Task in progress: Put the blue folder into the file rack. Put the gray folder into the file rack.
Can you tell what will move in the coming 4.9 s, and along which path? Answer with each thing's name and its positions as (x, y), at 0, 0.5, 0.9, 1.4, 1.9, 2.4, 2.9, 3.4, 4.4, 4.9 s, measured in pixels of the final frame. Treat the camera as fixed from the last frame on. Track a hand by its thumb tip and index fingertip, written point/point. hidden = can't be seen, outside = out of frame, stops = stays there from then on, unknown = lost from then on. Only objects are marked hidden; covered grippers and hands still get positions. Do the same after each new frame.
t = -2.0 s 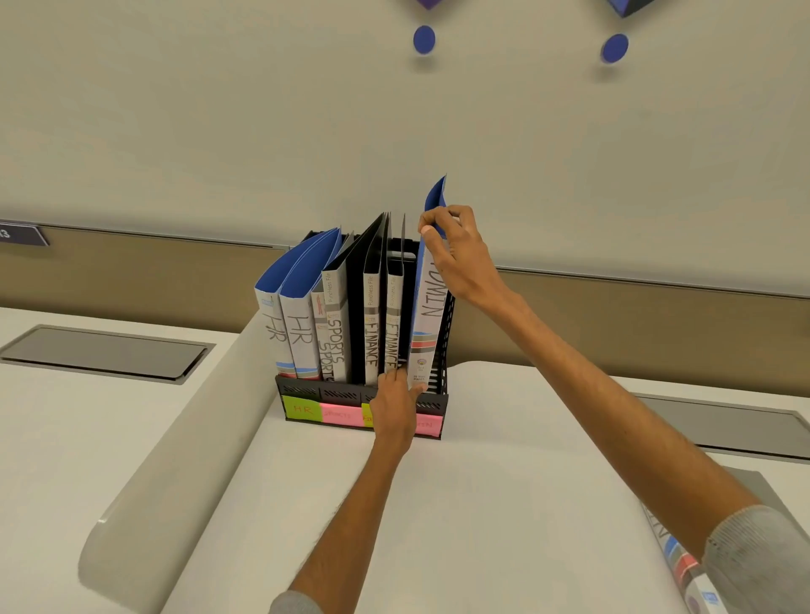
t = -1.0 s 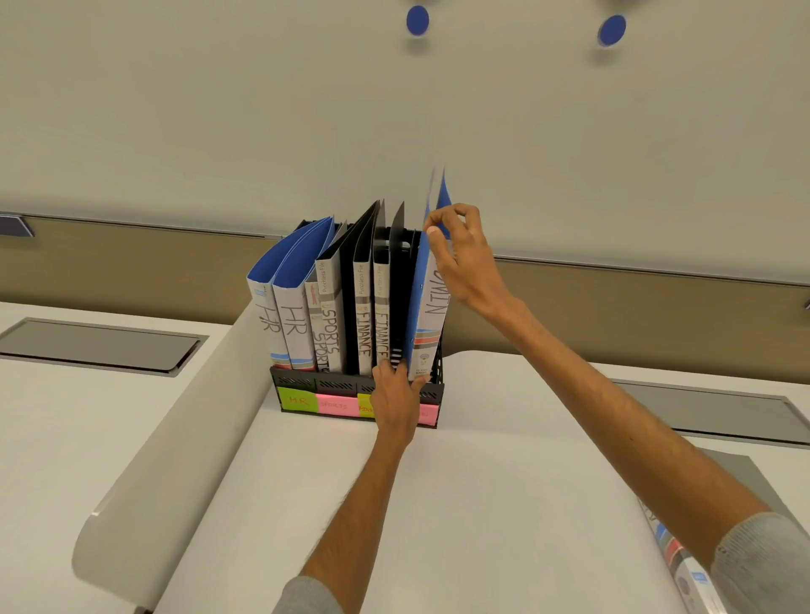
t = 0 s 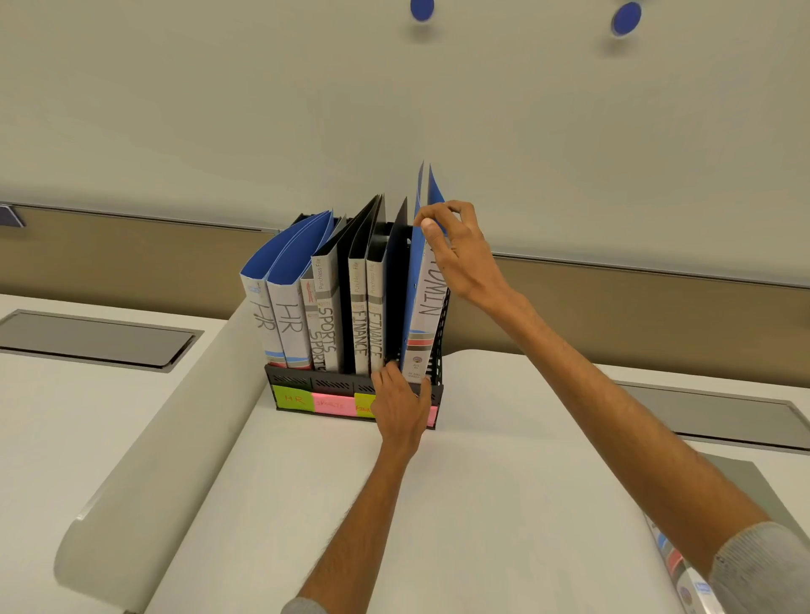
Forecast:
blue ADMIN folder: (425, 284) (416, 285) (411, 286) (410, 284) (408, 316) (408, 317) (407, 312) stops
gray ADMIN folder: (747, 487) (747, 487) (747, 487) (747, 487) (747, 487) (747, 487) (747, 487) (747, 487) (747, 487) outside
left hand: (425, 377)/(398, 370) (422, 378)/(394, 368) (422, 372)/(389, 369) (417, 371)/(384, 360) (425, 381)/(386, 364) (418, 379)/(391, 363) (426, 379)/(391, 364) (416, 409)/(394, 376) (628, 546)/(620, 520) (725, 592)/(654, 563)
right hand: (428, 222)/(416, 228) (406, 217)/(397, 216) (395, 226)/(386, 222) (399, 219)/(388, 218) (389, 286)/(381, 280) (396, 289)/(388, 281) (405, 287)/(396, 269) (433, 299)/(428, 275) (718, 524)/(712, 517) (796, 595)/(799, 583)

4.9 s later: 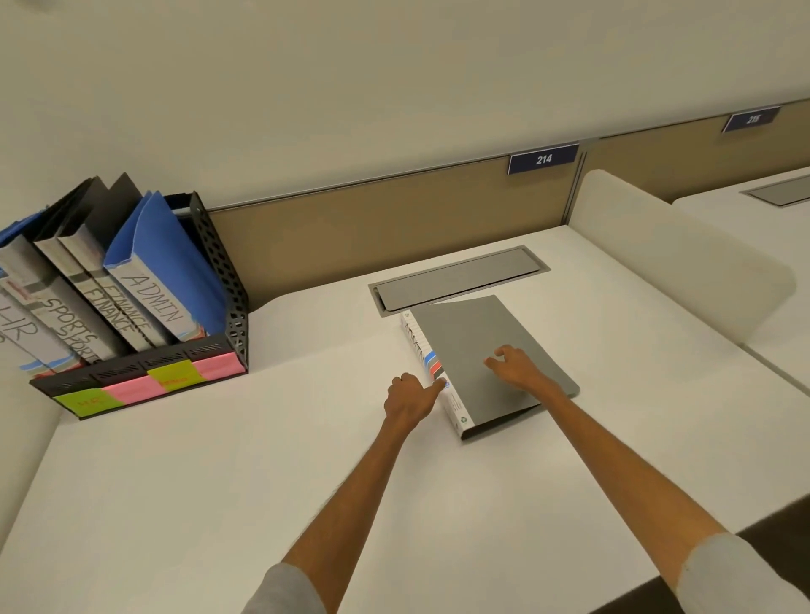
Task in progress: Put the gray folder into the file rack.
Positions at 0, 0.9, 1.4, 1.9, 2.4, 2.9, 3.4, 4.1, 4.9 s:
gray ADMIN folder: (487, 361) (480, 351) (411, 312) (307, 257) (196, 226) (185, 252) (199, 259) (205, 247) (196, 236)
left hand: (443, 377)/(413, 384) (469, 382)/(436, 367) (409, 341)/(376, 328) (302, 313)/(264, 296) (206, 312)/(152, 291) (198, 323)/(149, 305) (217, 339)/(159, 335) (207, 312)/(164, 322) (211, 324)/(168, 325)
right hand: (486, 359)/(498, 353) (479, 375)/(488, 359) (418, 334)/(427, 326) (296, 262)/(305, 251) (104, 126)/(118, 107) (61, 174)/(77, 153) (64, 170)/(106, 186) (97, 162)/(88, 158) (108, 163)/(111, 176)

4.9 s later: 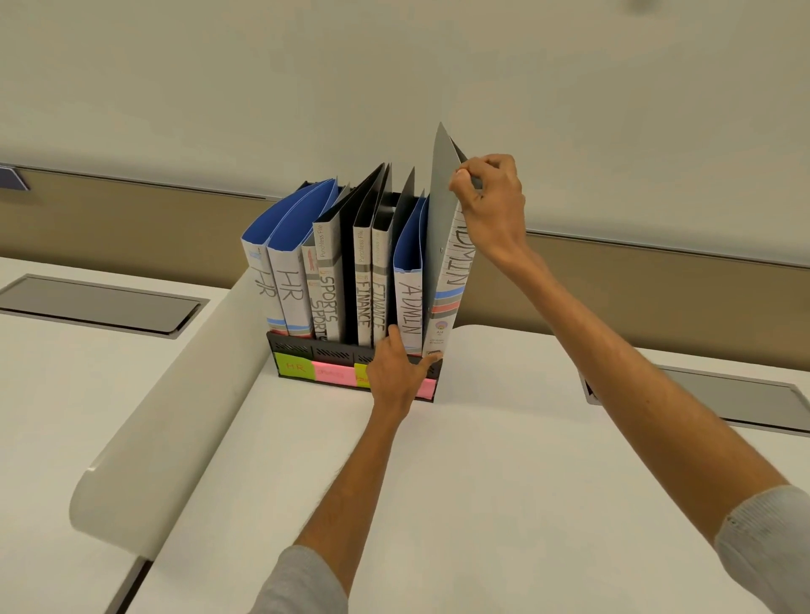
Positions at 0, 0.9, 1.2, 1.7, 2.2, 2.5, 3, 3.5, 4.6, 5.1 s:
right hand: (463, 175)/(451, 186) (486, 180)/(473, 196) (483, 180)/(473, 198) (479, 178)/(468, 195) (464, 173)/(454, 195) (438, 177)/(435, 190) (436, 183)/(437, 189) (428, 184)/(426, 186) (421, 202)/(430, 198) (427, 181)/(420, 192)

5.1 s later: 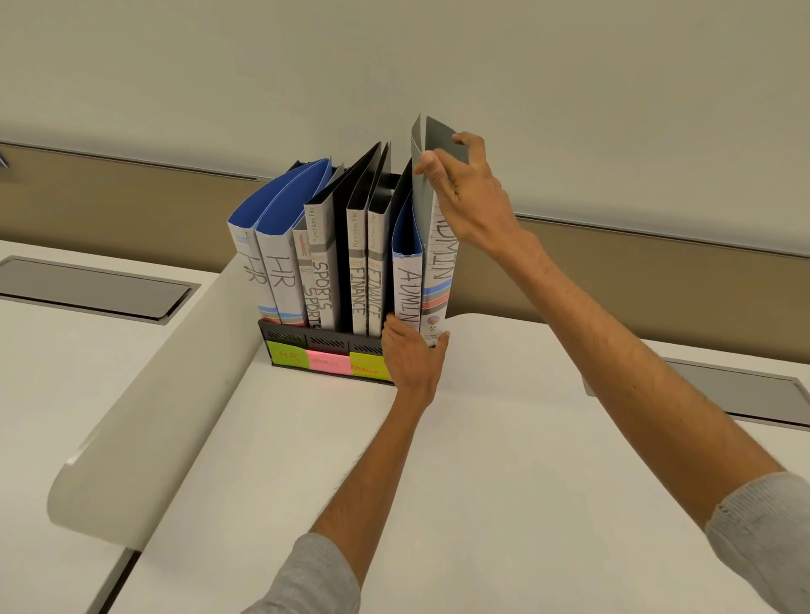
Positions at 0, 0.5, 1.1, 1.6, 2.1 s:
gray ADMIN folder: (438, 242) (437, 246) (433, 243) (430, 269) (435, 266)
left hand: (447, 333)/(391, 320) (442, 341)/(388, 321) (442, 341)/(392, 322) (446, 350)/(386, 322) (443, 351)/(387, 322)
right hand: (425, 161)/(418, 173) (422, 194)/(404, 184) (407, 159)/(401, 164) (407, 222)/(400, 221) (422, 232)/(415, 225)

